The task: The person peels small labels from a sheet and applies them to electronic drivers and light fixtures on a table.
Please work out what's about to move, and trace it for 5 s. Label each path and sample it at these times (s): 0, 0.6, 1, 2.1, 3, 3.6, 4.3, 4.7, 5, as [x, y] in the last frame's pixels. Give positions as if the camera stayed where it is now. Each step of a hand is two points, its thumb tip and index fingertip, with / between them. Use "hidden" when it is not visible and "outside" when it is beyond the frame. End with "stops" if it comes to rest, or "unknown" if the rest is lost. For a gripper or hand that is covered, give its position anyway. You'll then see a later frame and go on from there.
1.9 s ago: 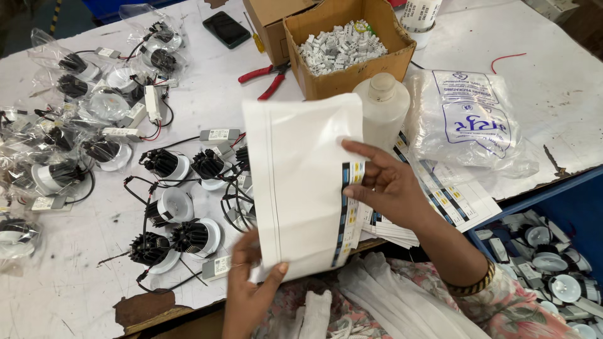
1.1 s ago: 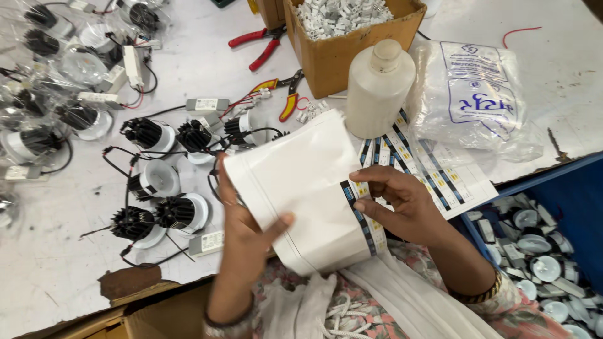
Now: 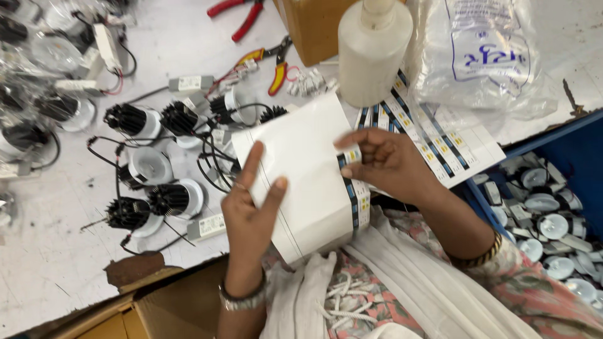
white label sheet: [301, 179] [310, 174] [326, 200] [334, 181] [310, 97] [325, 101] stops
small blue and yellow label: [350, 157] hidden hidden [368, 142] [402, 150] [298, 171] [221, 189] [169, 186] [133, 183]
black and white light fixture: [177, 200] [177, 200] [177, 200] [177, 200] [177, 200] [177, 200] [177, 200] [177, 200] [134, 238]
black and white light fixture: [132, 215] [132, 215] [132, 215] [132, 215] [132, 215] [132, 215] [132, 215] [136, 207] [90, 216]
grey LED driver: [207, 226] [207, 226] [207, 226] [207, 226] [207, 226] [207, 226] [207, 226] [207, 226] [176, 219]
left hand: [285, 180]/[260, 151] [272, 167]/[265, 144] [288, 206]/[284, 188] [318, 193]/[299, 200] [272, 41]/[232, 11] [171, 233]/[175, 233] [144, 235]/[132, 223] [157, 227]/[151, 230] [148, 252]/[149, 259]
right hand: [346, 172]/[340, 147] [366, 198]/[361, 193] [389, 199]/[377, 174] [379, 164]/[377, 146] [405, 173]/[423, 154] [309, 223]/[298, 178] [259, 249]/[234, 194] [227, 279]/[197, 223] [178, 256]/[166, 190]

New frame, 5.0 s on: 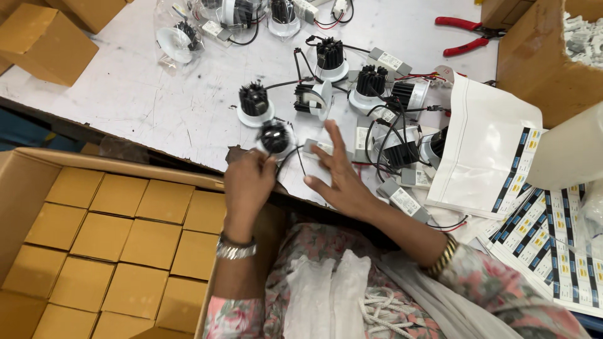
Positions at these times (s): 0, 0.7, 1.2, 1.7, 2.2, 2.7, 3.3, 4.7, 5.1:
small blue and yellow label: [322, 99] [355, 148] [320, 192] [306, 187] [304, 187] [304, 188] [304, 188] [317, 186] [320, 184]
black and white light fixture: [274, 139] [299, 154] [295, 163] [294, 160] [294, 160] [294, 162] [295, 163] stops
grey LED driver: [322, 150] [342, 153] stops
left hand: [273, 158]/[266, 163] [325, 180]/[321, 170] [313, 200]/[309, 188] [317, 199]/[309, 190] [316, 192]/[307, 187] [312, 192]/[306, 190] [301, 189]/[308, 192] [321, 191]/[321, 185] [322, 191]/[325, 186]
right hand: [305, 179]/[335, 122] [371, 169]/[376, 146] [330, 184]/[333, 180] [318, 181]/[320, 179] [317, 181]/[320, 178] [317, 182]/[321, 179] [317, 181]/[321, 181] [324, 184]/[323, 180] [326, 184]/[325, 178]

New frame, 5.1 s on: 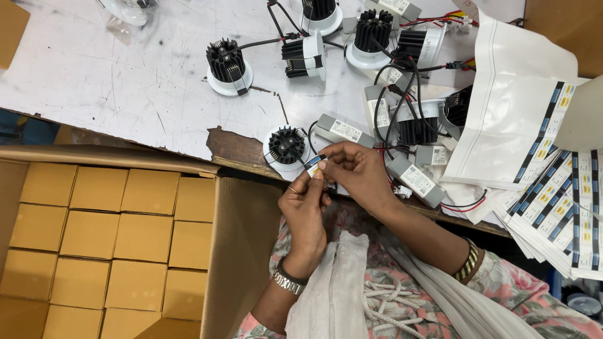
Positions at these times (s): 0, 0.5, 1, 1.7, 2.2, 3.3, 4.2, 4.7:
small blue and yellow label: [316, 165] [315, 167] [315, 166] [319, 170] [311, 166] [270, 146] [251, 126] [251, 126]
black and white light fixture: [286, 148] [285, 150] [285, 150] [285, 153] [280, 148] [271, 112] [262, 90] [262, 90]
black and white light fixture: [370, 38] [370, 38] [370, 38] [370, 38] [370, 38] [370, 38] [368, 28] outside
left hand: [319, 174]/[321, 166] [317, 172]/[324, 167] [317, 176]/[323, 170] [309, 171]/[315, 183] [307, 165]/[310, 179] [263, 143]/[260, 136] [377, 170]/[376, 162] [381, 150]/[375, 124]
right hand: [323, 165]/[321, 157] [322, 170]/[324, 140] [321, 169]/[326, 135] [326, 159]/[321, 163] [316, 163]/[319, 167] [568, 120]/[559, 115] [378, 6]/[388, 11] outside/[395, 4]

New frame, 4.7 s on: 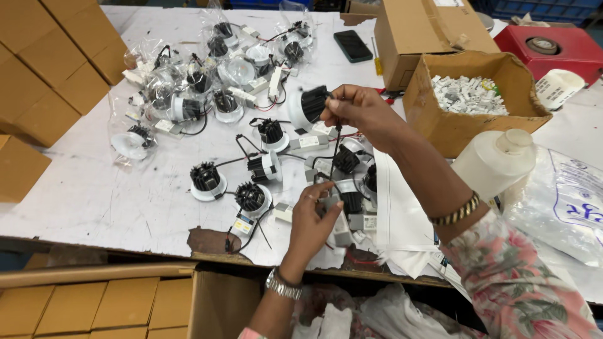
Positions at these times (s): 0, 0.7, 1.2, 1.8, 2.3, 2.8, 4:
white label sheet: [400, 202] [400, 202] [400, 202] [400, 202] [513, 151] [543, 174] [456, 195]
small blue and yellow label: hidden hidden hidden hidden [452, 184] [473, 188] [565, 218]
black and white light fixture: [309, 106] [288, 173] [292, 164] [332, 161] stops
grey LED driver: [337, 221] [346, 211] [352, 203] stops
left hand: [339, 203]/[332, 184] [284, 177]/[272, 159] [281, 185]/[285, 181] [424, 186]/[414, 150] [457, 208]/[456, 143] [444, 192]/[449, 183] [448, 164]/[440, 145]
right hand: [332, 106]/[329, 110] [309, 206]/[298, 184] [295, 195]/[289, 182] [470, 182]/[485, 161] [457, 205]/[475, 181] [477, 198]/[498, 172] [569, 221]/[589, 223]

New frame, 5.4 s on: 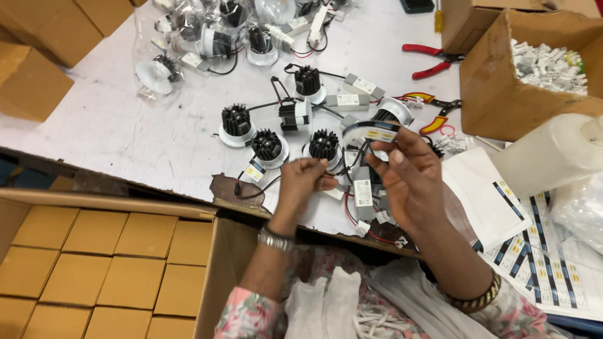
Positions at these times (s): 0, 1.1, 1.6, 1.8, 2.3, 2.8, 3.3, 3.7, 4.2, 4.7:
small blue and yellow label: [370, 132] [375, 92] [371, 102] [356, 60] [376, 127] [435, 182] [326, 168] [324, 149] [319, 195] [317, 197]
black and white light fixture: [323, 148] [306, 144] [298, 126] [287, 118] [281, 135] [287, 152] [310, 158] [304, 164] [300, 161] [305, 163]
grey LED driver: [363, 193] [363, 193] [363, 193] [366, 194] [385, 178] [405, 163] stops
left hand: [324, 160]/[327, 165] [305, 150]/[313, 151] [284, 137]/[293, 138] [277, 132]/[286, 131] [286, 144]/[295, 144] [309, 167]/[318, 167] [331, 194]/[331, 183] [313, 202]/[315, 193] [323, 207]/[321, 196] [329, 209]/[322, 202]
right hand: [396, 154]/[396, 132] [365, 164]/[377, 119] [360, 160]/[386, 105] [360, 153]/[376, 84] [375, 145]/[381, 138] [385, 225]/[434, 195] [349, 194]/[348, 164] [345, 180]/[342, 155] [339, 193]/[336, 190] [339, 193]/[335, 193]

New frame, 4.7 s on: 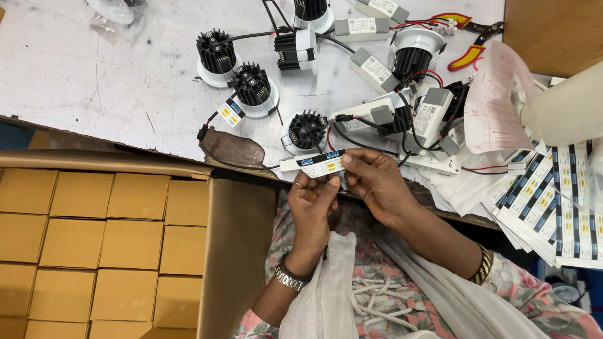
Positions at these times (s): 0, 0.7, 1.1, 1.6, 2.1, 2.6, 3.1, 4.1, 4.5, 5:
small blue and yellow label: [321, 164] [323, 165] [323, 168] [337, 165] [346, 168] [346, 167] [345, 166] stops
black and white light fixture: [305, 132] [308, 134] [309, 139] [314, 141] [313, 145] [312, 148] [312, 150] [314, 149] [310, 150] [309, 149]
left hand: [335, 180]/[327, 170] [329, 170]/[328, 170] [319, 168]/[328, 171] [329, 170]/[323, 159] [329, 174]/[340, 173] [340, 173]/[348, 175] [347, 172]/[353, 175] [350, 173]/[351, 186] [344, 175]/[347, 176] [343, 171]/[346, 180]
right hand: [347, 159]/[342, 157] [348, 160]/[343, 158] [347, 161]/[342, 160] [352, 161]/[348, 160] [359, 163]/[354, 162] [358, 165]/[354, 160] [356, 167]/[353, 156] [354, 165]/[354, 172] [363, 158]/[361, 154] [353, 173]/[356, 157]

